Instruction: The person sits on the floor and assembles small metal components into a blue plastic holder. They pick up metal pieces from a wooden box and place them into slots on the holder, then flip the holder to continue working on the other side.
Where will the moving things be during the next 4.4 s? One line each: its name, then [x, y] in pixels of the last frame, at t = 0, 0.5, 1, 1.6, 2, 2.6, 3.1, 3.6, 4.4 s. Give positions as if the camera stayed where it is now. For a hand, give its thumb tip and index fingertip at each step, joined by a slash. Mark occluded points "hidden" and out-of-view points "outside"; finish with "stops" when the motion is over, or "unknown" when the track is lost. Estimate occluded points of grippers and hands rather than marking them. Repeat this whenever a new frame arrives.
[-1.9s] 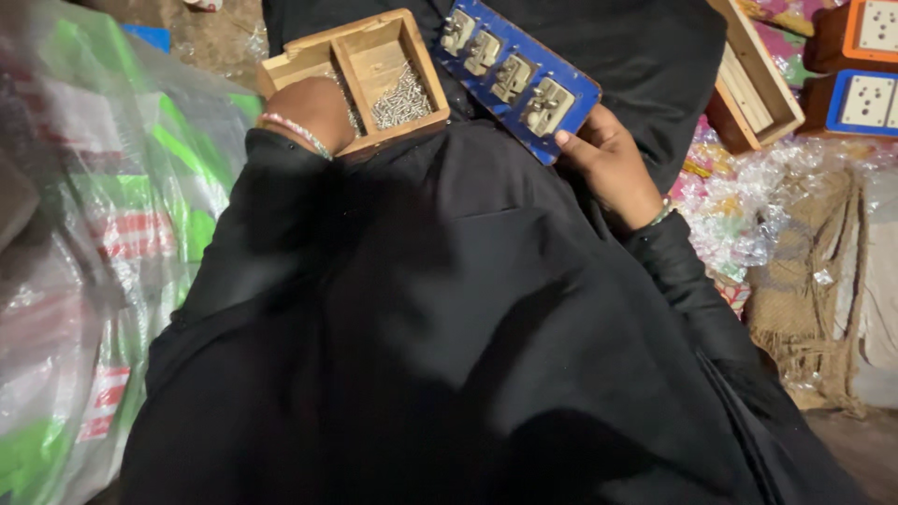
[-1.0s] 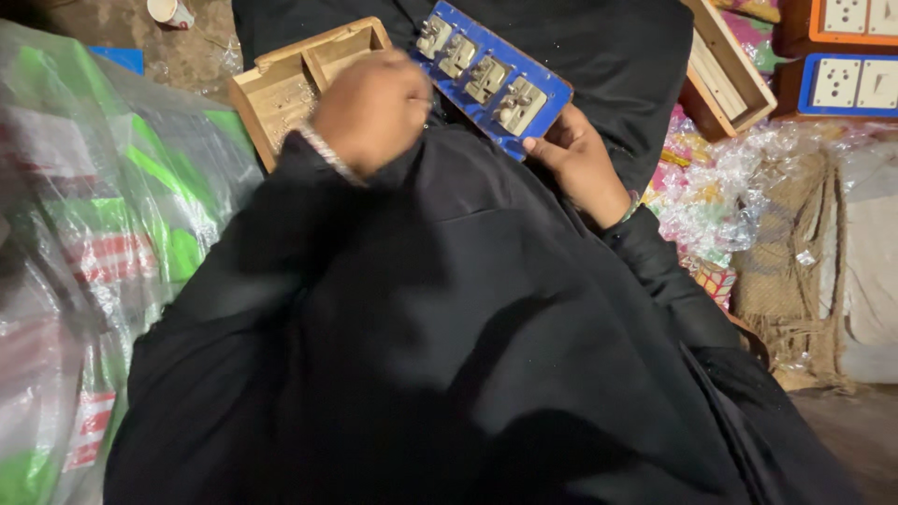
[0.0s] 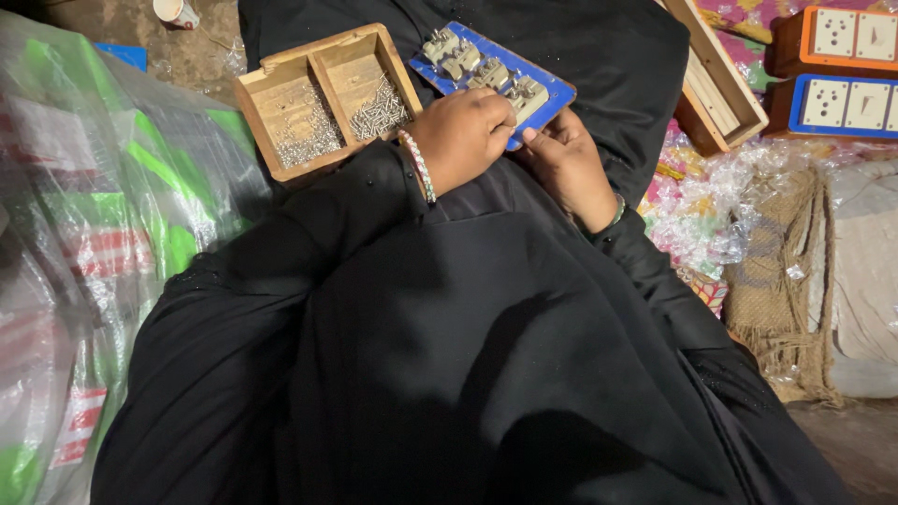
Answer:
blue switch plate with white sockets: [492, 80] [494, 82] [495, 80] [491, 81] [492, 82] [493, 82] [492, 81] [489, 82] [477, 90]
left hand: [510, 126]/[507, 122] [509, 127]/[504, 126] [510, 139]/[502, 132] [510, 128]/[500, 124] [503, 133]/[507, 125] [502, 124]/[497, 113] [497, 125]/[493, 114] [484, 133]/[482, 125] [387, 89]/[384, 93]
right hand: [530, 130]/[523, 102] [529, 130]/[526, 100] [528, 131]/[526, 100] [526, 132]/[524, 101] [526, 134]/[523, 101] [526, 133]/[524, 100] [526, 133]/[527, 100] [523, 140]/[523, 102] [526, 158]/[518, 95]

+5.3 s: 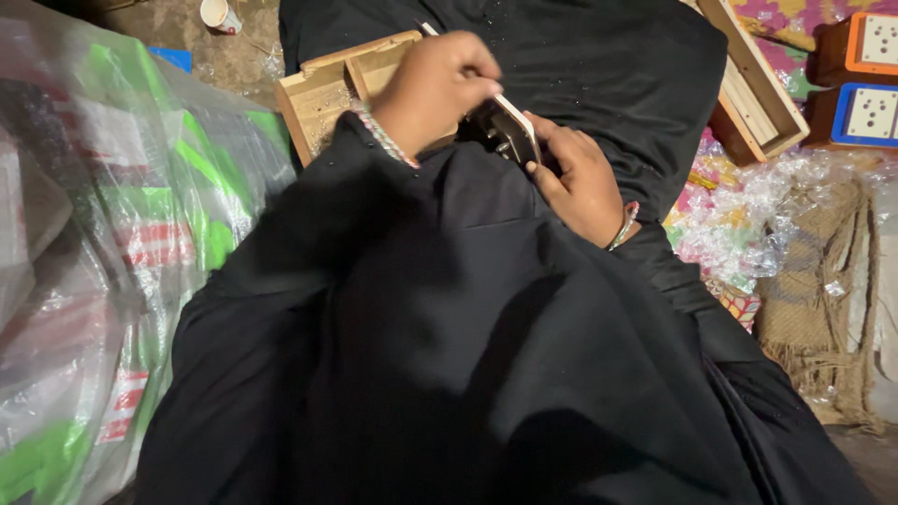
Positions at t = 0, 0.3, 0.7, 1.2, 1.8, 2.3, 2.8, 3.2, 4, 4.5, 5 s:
blue switch plate with white sockets: [488, 107] [491, 104] [491, 107] [490, 104] [485, 98] [527, 96] [525, 93] [522, 89] [510, 94] stops
left hand: [494, 88]/[490, 79] [537, 111]/[528, 108] [529, 120]/[520, 118] [524, 123]/[506, 127] [429, 68]/[416, 67] [355, 122]/[350, 126] [341, 125]/[336, 124] [398, 98]/[392, 92] [550, 105]/[545, 103] stops
right hand: [533, 168]/[527, 114] [532, 170]/[527, 129] [528, 173]/[525, 132] [526, 171]/[535, 129] [536, 161]/[535, 124] [572, 156]/[596, 122] [570, 150]/[591, 123] [564, 145]/[588, 113] [535, 157]/[559, 118] stops

